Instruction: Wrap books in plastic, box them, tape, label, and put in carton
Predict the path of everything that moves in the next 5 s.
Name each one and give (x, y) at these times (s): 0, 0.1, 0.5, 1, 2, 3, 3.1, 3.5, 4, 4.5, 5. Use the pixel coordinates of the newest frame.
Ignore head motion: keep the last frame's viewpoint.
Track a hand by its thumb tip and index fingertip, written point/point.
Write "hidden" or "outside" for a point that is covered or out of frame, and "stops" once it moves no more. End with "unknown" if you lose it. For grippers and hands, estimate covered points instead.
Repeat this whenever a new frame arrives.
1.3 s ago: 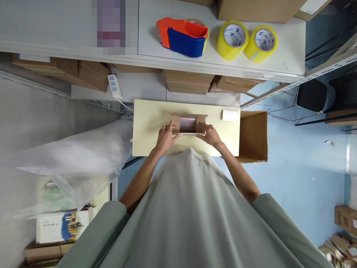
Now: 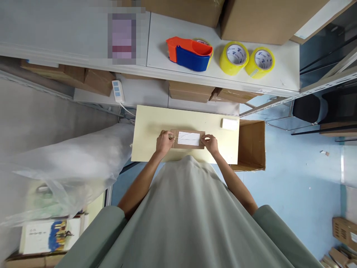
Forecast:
orange and blue tape dispenser: (191, 54) (191, 54) (191, 54) (188, 53) (162, 128) (151, 146) (155, 147) (175, 152) (171, 141) (171, 142) (166, 142)
left hand: (173, 138)/(173, 135) (173, 138)/(173, 135) (173, 132)/(174, 129) (163, 82)/(167, 82) (134, 141)/(133, 132) (124, 142)/(139, 141) (131, 141)/(143, 143) (151, 143)/(156, 144) (168, 135)/(166, 140) (173, 137)/(175, 135) (177, 149)/(173, 129)
right hand: (202, 139)/(202, 139) (202, 139)/(202, 139) (203, 132)/(203, 133) (185, 60)/(194, 46) (170, 137)/(174, 132) (157, 155)/(166, 139) (158, 156)/(171, 144) (168, 155)/(188, 158) (166, 141)/(182, 144) (165, 142)/(182, 145) (161, 144)/(178, 145)

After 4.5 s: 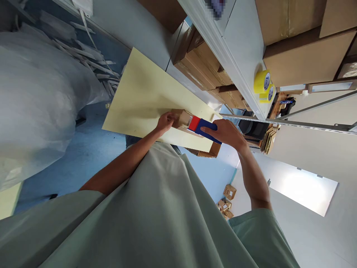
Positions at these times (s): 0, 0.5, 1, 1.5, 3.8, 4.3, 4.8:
small brown cardboard box: (184, 121) (184, 121) (185, 122) (188, 124) (187, 124) (188, 119) (173, 112)
left hand: (177, 118)/(175, 115) (185, 132)/(187, 111) (182, 124)/(183, 118) (178, 128)/(181, 118) (177, 119)/(175, 125) (177, 120)/(176, 119) (154, 121)/(157, 112)
right hand: (200, 127)/(214, 135) (197, 128)/(211, 134) (198, 128)/(211, 132) (204, 132)/(212, 135) (207, 131)/(206, 133) unknown

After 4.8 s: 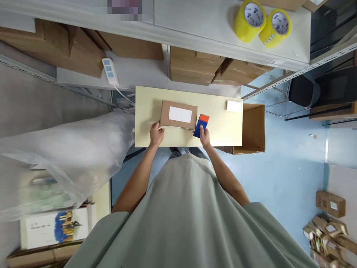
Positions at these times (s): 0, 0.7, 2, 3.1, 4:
orange and blue tape dispenser: hidden (202, 141) (222, 143) (214, 142) (219, 130)
left hand: (163, 129)/(164, 121) (189, 143)/(191, 139) (214, 147)/(214, 144) (202, 140)/(198, 141) (182, 127)/(181, 128)

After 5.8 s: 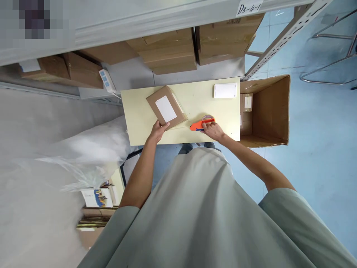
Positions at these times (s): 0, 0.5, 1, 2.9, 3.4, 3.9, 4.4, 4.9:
small brown cardboard box: (166, 108) (169, 108) (168, 115) (164, 118) (161, 116) (160, 118) (148, 129) (148, 129)
orange and blue tape dispenser: (202, 124) (201, 108) (181, 129) (206, 116) (199, 115) (191, 114) (111, 3) outside
left hand: (171, 123)/(166, 118) (171, 124)/(163, 111) (171, 113)/(157, 102) (181, 135)/(184, 122) (178, 135)/(181, 121) (178, 131)/(180, 119) (89, 52)/(85, 31) (50, 48)/(60, 41)
right hand: (200, 132)/(202, 124) (200, 114)/(202, 107) (184, 131)/(181, 130) (207, 122)/(208, 117) unknown

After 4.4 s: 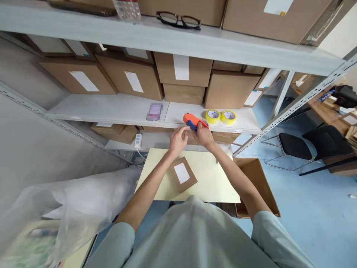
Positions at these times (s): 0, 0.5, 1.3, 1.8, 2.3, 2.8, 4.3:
small brown cardboard box: (182, 174) (182, 174) (184, 174) (182, 177) (184, 177) (184, 179) (200, 170)
orange and blue tape dispenser: (195, 123) (190, 116) stops
left hand: (186, 134)/(190, 129) (176, 131)/(179, 130) (183, 159)/(181, 158) unknown
right hand: (195, 132)/(197, 126) (191, 121)/(192, 116) (203, 177)/(200, 181) (203, 183)/(197, 182) (201, 179)/(198, 181) (196, 179)/(197, 186) (225, 168)/(225, 165)

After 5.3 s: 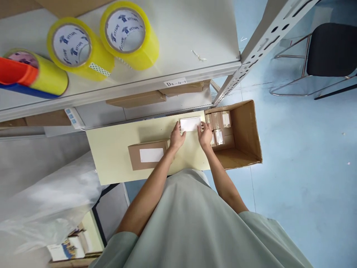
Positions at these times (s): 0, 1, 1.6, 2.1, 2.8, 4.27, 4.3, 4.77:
white label sheet: (190, 124) (199, 125) (211, 122) (218, 132) (183, 151) (62, 184) (63, 187) (53, 191)
right hand: (199, 125)/(200, 123) (205, 124)/(206, 118) (216, 121)/(217, 128) (224, 133)/(222, 137) (190, 159)/(180, 153) (79, 194)/(73, 184) (77, 195)/(72, 184) (58, 192)/(61, 188)

